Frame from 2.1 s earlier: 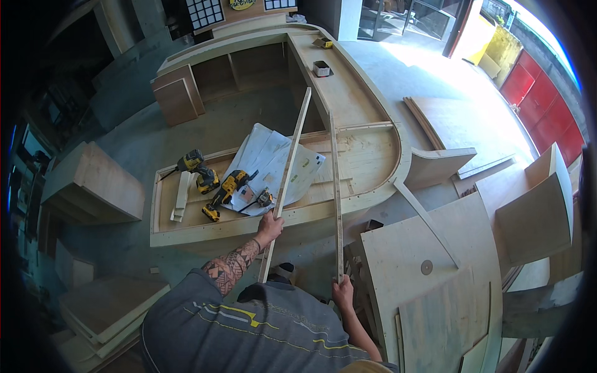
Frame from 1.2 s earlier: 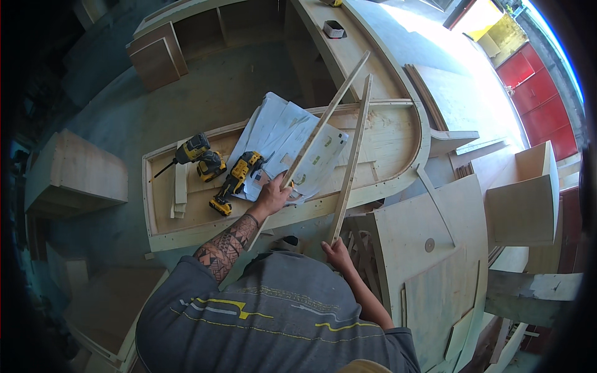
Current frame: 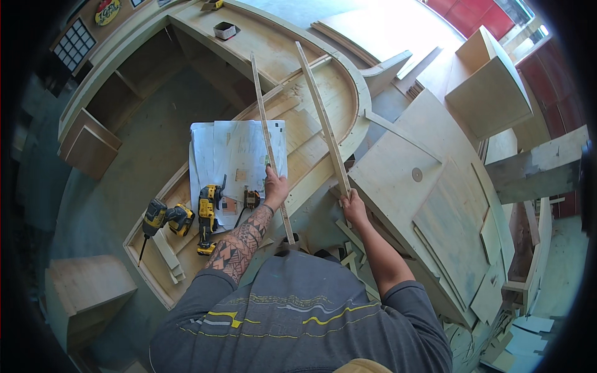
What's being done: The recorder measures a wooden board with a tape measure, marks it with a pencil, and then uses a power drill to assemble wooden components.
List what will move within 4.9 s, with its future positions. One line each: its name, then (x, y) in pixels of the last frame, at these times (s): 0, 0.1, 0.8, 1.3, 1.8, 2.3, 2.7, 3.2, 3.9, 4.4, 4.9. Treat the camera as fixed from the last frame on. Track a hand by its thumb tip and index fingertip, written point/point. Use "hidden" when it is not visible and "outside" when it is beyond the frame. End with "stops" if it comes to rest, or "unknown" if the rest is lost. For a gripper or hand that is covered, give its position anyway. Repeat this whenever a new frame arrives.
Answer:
long thin wooden strip: (269, 146) (269, 146) (265, 147) (308, 180) stops
long thin wooden strip: (324, 119) (322, 118) (339, 141) stops
left hand: (281, 175)/(266, 165) (281, 177)/(266, 168) (272, 171)/(261, 162) (325, 183)/(325, 158) (383, 303)/(395, 291) (383, 309)/(384, 300) (419, 319)/(417, 312) (398, 318)/(395, 311) (373, 326)/(370, 318) (353, 296)/(348, 291) (351, 278)/(348, 274)
right hand: (344, 196)/(350, 191) (339, 196)/(346, 191) (341, 255)/(344, 259) (342, 285)/(341, 288) (357, 357)/(353, 357) (316, 344)/(310, 342) outside outside/(357, 372) (355, 369)/(352, 367) (352, 369)/(348, 368) (373, 344)/(369, 342)

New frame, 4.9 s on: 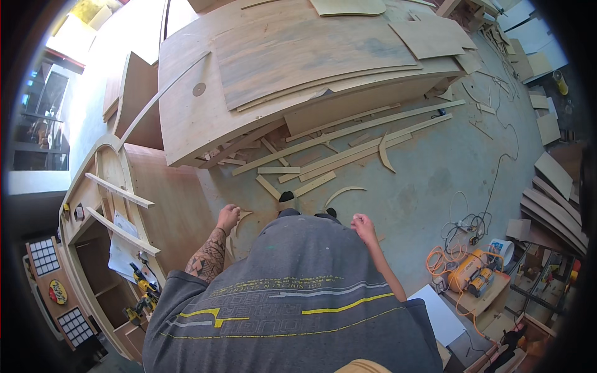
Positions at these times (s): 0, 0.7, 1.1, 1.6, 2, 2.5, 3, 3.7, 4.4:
long thin wooden strip: (121, 232) (121, 232) (121, 232) (121, 232) (121, 233) (115, 227) (231, 82) (312, 71) (382, 154)
left hand: (239, 208)/(239, 207) (251, 247)/(248, 245) (293, 196)/(288, 187) (177, 239)/(159, 242) (160, 245)/(161, 247) (147, 236)/(151, 237) (213, 168)/(210, 163) (242, 102)/(243, 99) (327, 181)/(339, 174)
right hand: (354, 216)/(354, 216) (378, 213)/(377, 215) (370, 215)/(368, 217) (358, 181)/(360, 184) (290, 177)/(294, 176) (316, 200)/(322, 200) (336, 207)/(337, 209) (294, 229)/(297, 233) (250, 273)/(246, 272)

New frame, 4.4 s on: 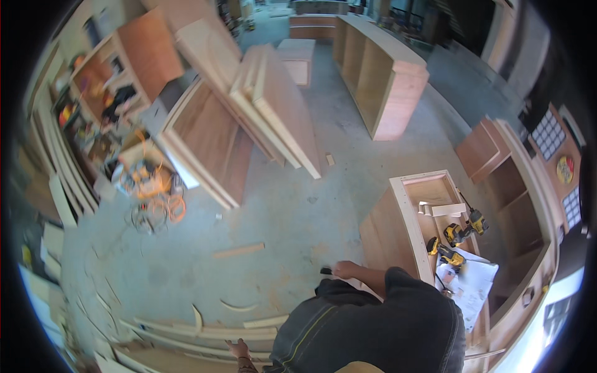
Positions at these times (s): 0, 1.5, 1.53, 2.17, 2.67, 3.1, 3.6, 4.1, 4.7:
left hand: (238, 338)/(228, 338) (328, 137)/(327, 141) (333, 136)/(331, 140) (395, 130)/(393, 132) (439, 129)/(438, 130) (463, 153)/(461, 155) (486, 175)/(483, 176) (510, 207)/(508, 207) (524, 237)/(522, 240)
right hand: (331, 273)/(337, 272) (413, 183)/(423, 187) (414, 180)/(425, 184) (426, 149)/(427, 152) (444, 179)/(440, 184) (453, 199)/(447, 200) (487, 236)/(482, 238) (486, 241)/(485, 237) (518, 295)/(520, 305)

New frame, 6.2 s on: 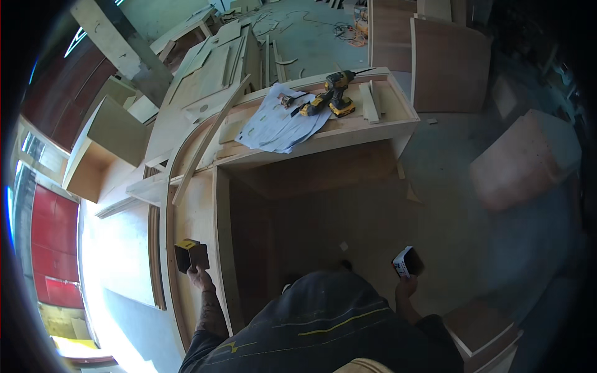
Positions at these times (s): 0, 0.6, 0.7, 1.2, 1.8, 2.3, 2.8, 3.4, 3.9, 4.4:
white cardboard screw box: (408, 263) (431, 245) (435, 245) (451, 229) (479, 151) (456, 105) (425, 72) (378, 39) (346, 26) (335, 27)
yellow cardboard screw box: (191, 256) (257, 127) (261, 132) (262, 125) (268, 117) stops
yellow and black cordless drill: (339, 86) (339, 86) (339, 86) (339, 86) (340, 89) (339, 95) (350, 90) (342, 12) (307, 37) (298, 49)
left hand: (197, 266)/(193, 266) (254, 130)/(255, 134) (258, 133)/(259, 140) (259, 99)/(255, 108) (332, 104)/(313, 98) (334, 119)/(318, 109) (352, 111)/(335, 107) (338, 16)/(328, 12) (306, 44)/(306, 47) (304, 52)/(303, 56)
right hand: (404, 276)/(407, 273) (422, 257)/(425, 260) (427, 254)/(429, 259) (445, 236)/(446, 242) (479, 165)/(480, 165) (462, 118)/(464, 119) (431, 85)/(432, 85) (384, 51)/(385, 51) (354, 37)/(357, 37) (343, 37)/(346, 37)

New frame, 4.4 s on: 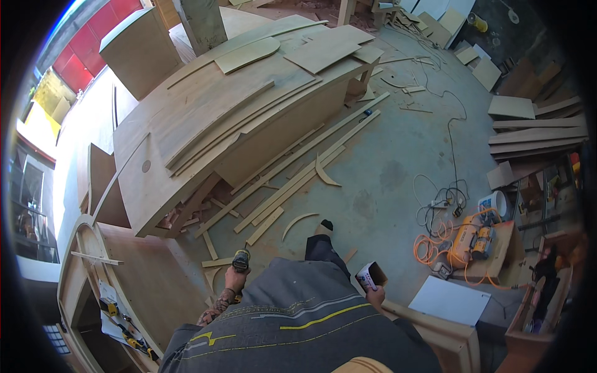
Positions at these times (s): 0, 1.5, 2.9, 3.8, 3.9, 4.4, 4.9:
white cardboard screw box: (371, 277) (299, 80) (293, 82) stops
yellow and black cordless drill: (241, 264) (247, 109) (245, 94) (245, 91) stops
rectangular plywood panel: (323, 50) (323, 50) (319, 45) (237, 84) (237, 84) (233, 88) (235, 83)
left hand: (250, 271)/(245, 271) (256, 120)/(253, 125) (253, 109)/(247, 111) (256, 111)/(244, 109) (255, 110)/(243, 109) (224, 123)/(219, 125) (229, 118)/(227, 127)
right hand: (368, 285)/(373, 287) (303, 87)/(306, 90) (336, 63)/(334, 72) (262, 77)/(266, 84) (262, 76)/(267, 84) (258, 81)/(262, 88) (268, 87)/(273, 92)

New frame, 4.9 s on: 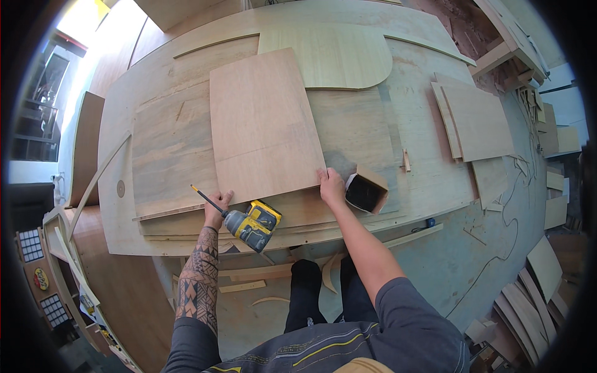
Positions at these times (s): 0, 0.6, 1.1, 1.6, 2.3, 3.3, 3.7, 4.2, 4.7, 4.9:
long thin wooden strip: (216, 202) (228, 200) (234, 203) (232, 202) (234, 202) (241, 200) (239, 200) stops
rectangular plywood panel: (264, 128) (269, 130) stops
left hand: (232, 191)/(224, 203) (225, 188)/(216, 201) (223, 190)/(211, 201) (225, 190)/(214, 201) (222, 191)/(208, 201) (217, 208)/(215, 191) stops
right hand: (319, 167)/(324, 175) (317, 187)/(326, 178) stops

